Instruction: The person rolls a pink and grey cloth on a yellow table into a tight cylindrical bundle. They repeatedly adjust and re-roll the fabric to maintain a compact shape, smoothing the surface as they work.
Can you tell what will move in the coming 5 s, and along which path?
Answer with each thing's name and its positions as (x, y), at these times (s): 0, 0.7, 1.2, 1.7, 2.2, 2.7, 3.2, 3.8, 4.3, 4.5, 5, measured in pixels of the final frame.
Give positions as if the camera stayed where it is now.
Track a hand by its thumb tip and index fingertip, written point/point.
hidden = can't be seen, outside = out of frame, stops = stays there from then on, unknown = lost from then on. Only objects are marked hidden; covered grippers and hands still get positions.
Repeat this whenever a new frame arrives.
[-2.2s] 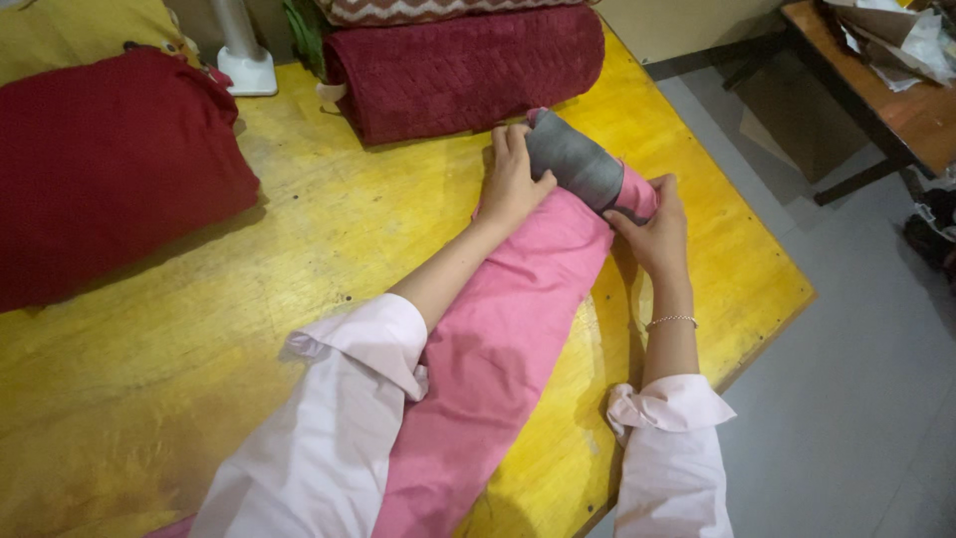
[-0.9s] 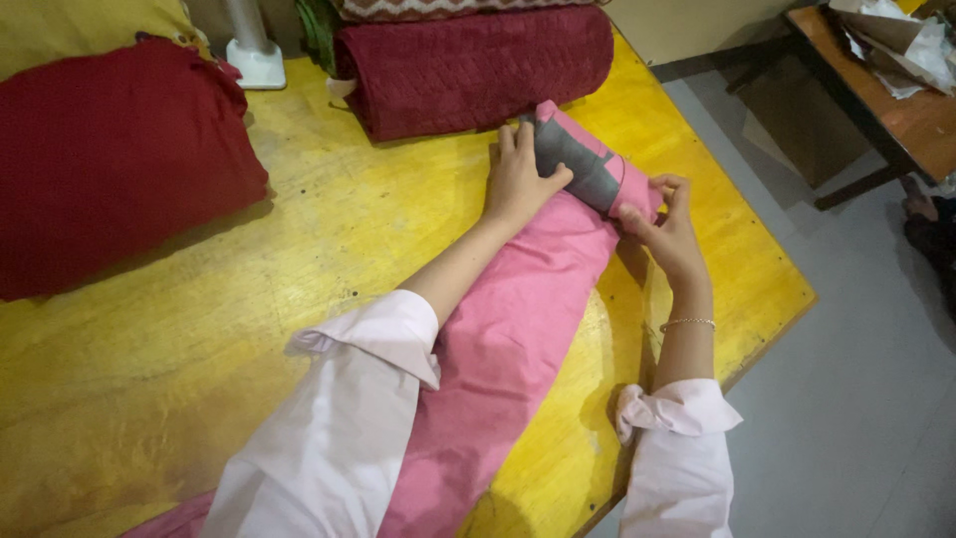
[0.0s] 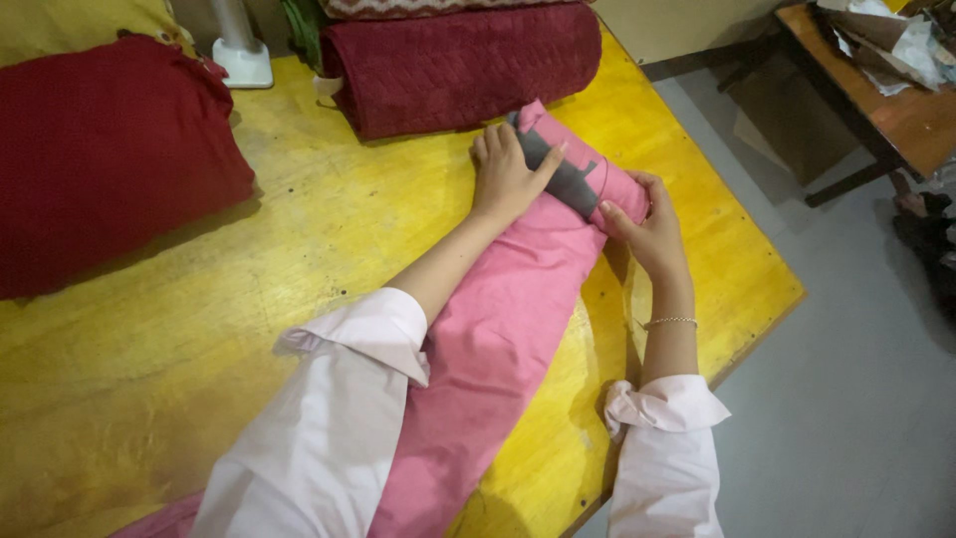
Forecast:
left hand: (563, 151)/(515, 129) (547, 145)/(522, 128) (541, 151)/(524, 128) (542, 159)/(525, 133) (555, 163)/(528, 133) (546, 146)/(527, 142) (549, 144)/(529, 129) (568, 169)/(522, 137) (569, 158)/(512, 131) (567, 159)/(515, 135) (566, 167)/(520, 121)
right hand: (604, 206)/(625, 178) (599, 206)/(635, 166) (624, 190)/(659, 165) (615, 206)/(649, 179) (615, 211)/(651, 193) (632, 198)/(652, 192) (626, 193)/(644, 189) (605, 213)/(637, 181) (639, 189)/(644, 189) (639, 186)/(646, 175) (617, 210)/(638, 183)

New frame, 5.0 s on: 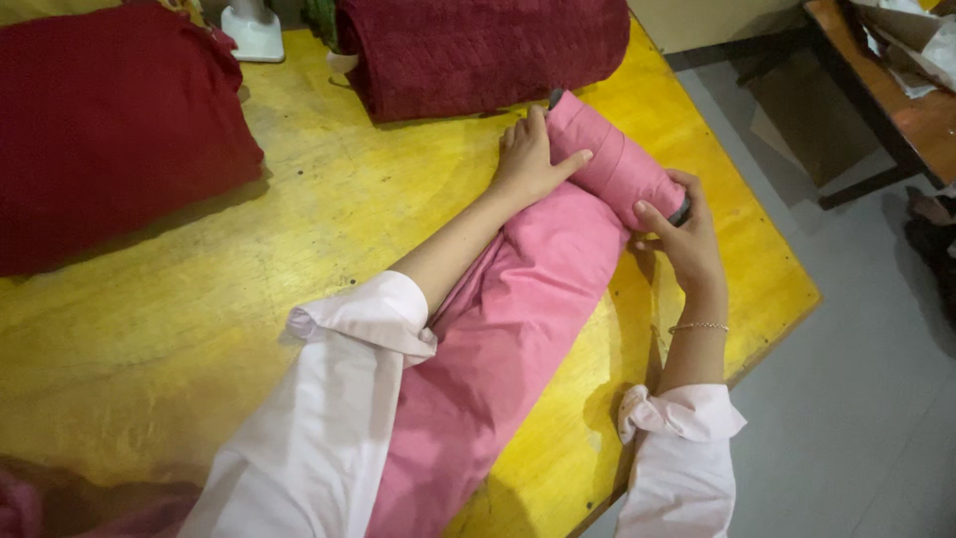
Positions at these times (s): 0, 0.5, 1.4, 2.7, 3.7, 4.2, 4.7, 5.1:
pink and grey cloth: (562, 251) (561, 248) (552, 256) (534, 297) (547, 279) (541, 283) (525, 310) (544, 308)
left hand: (586, 160)/(541, 110) (579, 140)/(551, 123) (559, 142)/(551, 136) (578, 210)/(600, 150) (590, 188)/(577, 147) (584, 197)/(573, 151) (581, 232)/(578, 151) (581, 230)/(574, 155)
right hand: (639, 208)/(662, 181) (636, 206)/(672, 193) (624, 215)/(666, 177) (605, 204)/(634, 157) (582, 205)/(612, 157) (573, 201)/(619, 153) (577, 191)/(628, 151) (582, 189)/(637, 145)

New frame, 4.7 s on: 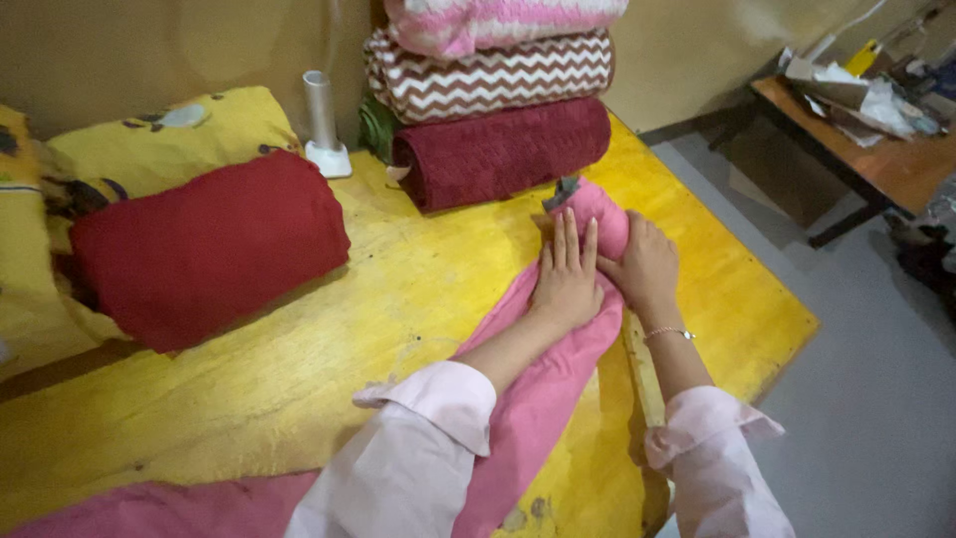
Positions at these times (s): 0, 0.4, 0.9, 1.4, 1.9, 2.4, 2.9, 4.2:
pink and grey cloth: (562, 353) (577, 350) (569, 365) (568, 357) (585, 324) (529, 397) (490, 386) (537, 351)
left hand: (599, 283)/(586, 219) (599, 281)/(583, 223) (598, 281)/(575, 227) (600, 284)/(583, 237) (562, 327)/(554, 314) (462, 482)/(460, 455) outside (556, 289)/(548, 275)
right hand: (590, 250)/(626, 215) (594, 248)/(632, 210) (590, 234)/(627, 208) (596, 246)/(632, 208) (603, 270)/(616, 238) (573, 374)/(569, 359) (575, 321)/(570, 283) (669, 266)/(648, 279)

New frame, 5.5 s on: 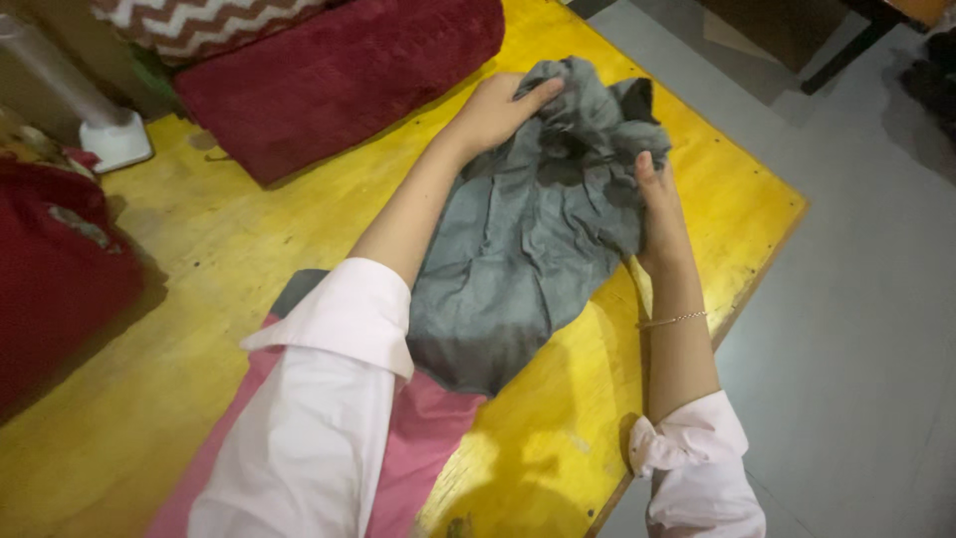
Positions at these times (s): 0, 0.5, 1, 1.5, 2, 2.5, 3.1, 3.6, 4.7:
pink and grey cloth: (485, 291) (529, 270) (517, 261) (514, 274) (434, 338) (422, 340) (424, 343) (426, 350) (432, 362)
left hand: (559, 85)/(552, 90) (647, 37)/(658, 50) (613, 70)/(633, 6) (608, 73)/(601, 46) (434, 290)/(458, 214) (426, 276)/(437, 249) (455, 215)/(463, 210) (481, 283)/(468, 187) (471, 306)/(484, 226)
right hand: (648, 159)/(632, 139) (717, 149)/(689, 117) (655, 155)/(745, 112) (603, 176)/(697, 149) (507, 300)/(514, 283) (521, 302)/(520, 270) (495, 312)/(521, 203) (493, 284)/(518, 243) (509, 234)/(505, 236)

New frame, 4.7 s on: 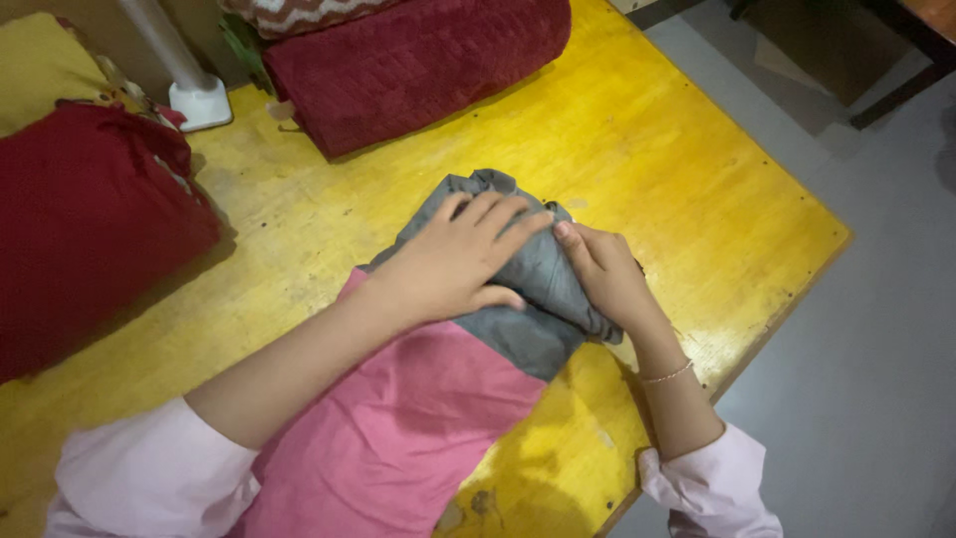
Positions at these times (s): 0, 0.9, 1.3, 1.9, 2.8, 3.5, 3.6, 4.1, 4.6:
pink and grey cloth: (471, 341) (471, 331) (486, 320) (486, 304) (492, 302) (496, 291) (506, 279) (485, 284) (501, 269)
left hand: (515, 291)/(539, 214) (538, 252)/(565, 193) (584, 152)/(561, 110) (528, 109)/(519, 114) (616, 177)/(587, 143) (593, 132)/(567, 141) (592, 130)/(574, 130) (573, 141)/(551, 127) (583, 121)/(555, 133)
right hand: (557, 227)/(551, 229) (579, 192)/(587, 193) (574, 199)/(598, 165) (608, 186)/(635, 167) (615, 205)/(641, 177) (564, 207)/(604, 135) (561, 192)/(599, 145) (581, 169)/(608, 161) (565, 152)/(602, 135)

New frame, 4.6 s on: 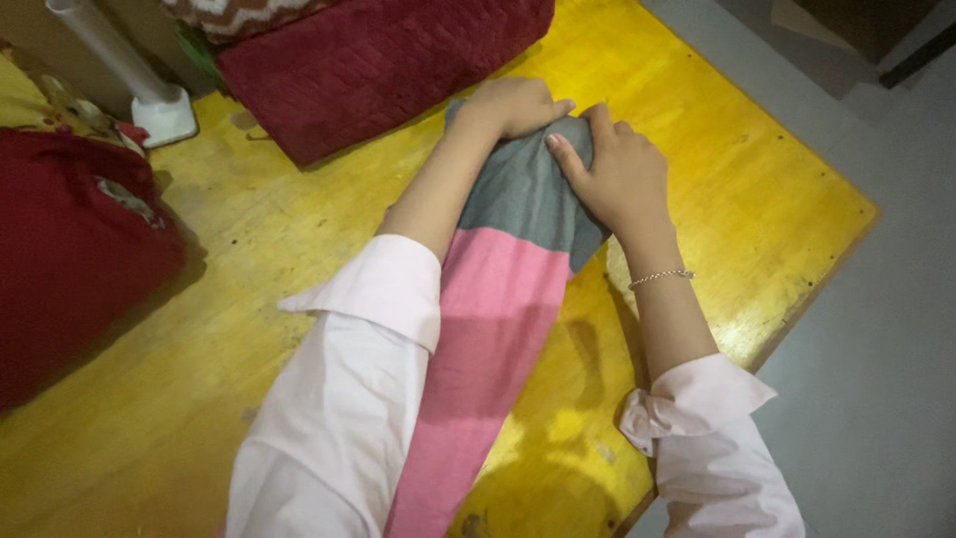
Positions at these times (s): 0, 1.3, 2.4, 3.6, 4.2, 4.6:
pink and grey cloth: (493, 269) (505, 259) (475, 254) (483, 250) (494, 255) (506, 250)
left hand: (572, 107)/(544, 122) (588, 88)/(550, 116) (501, 61)/(491, 64) (514, 204)/(561, 97) (542, 184)/(548, 121) (544, 165)/(540, 124)
right hand: (551, 143)/(591, 122) (624, 165)/(646, 147) (534, 160)/(582, 112) (601, 176)/(634, 152) (628, 155)/(652, 121) (540, 162)/(583, 98)

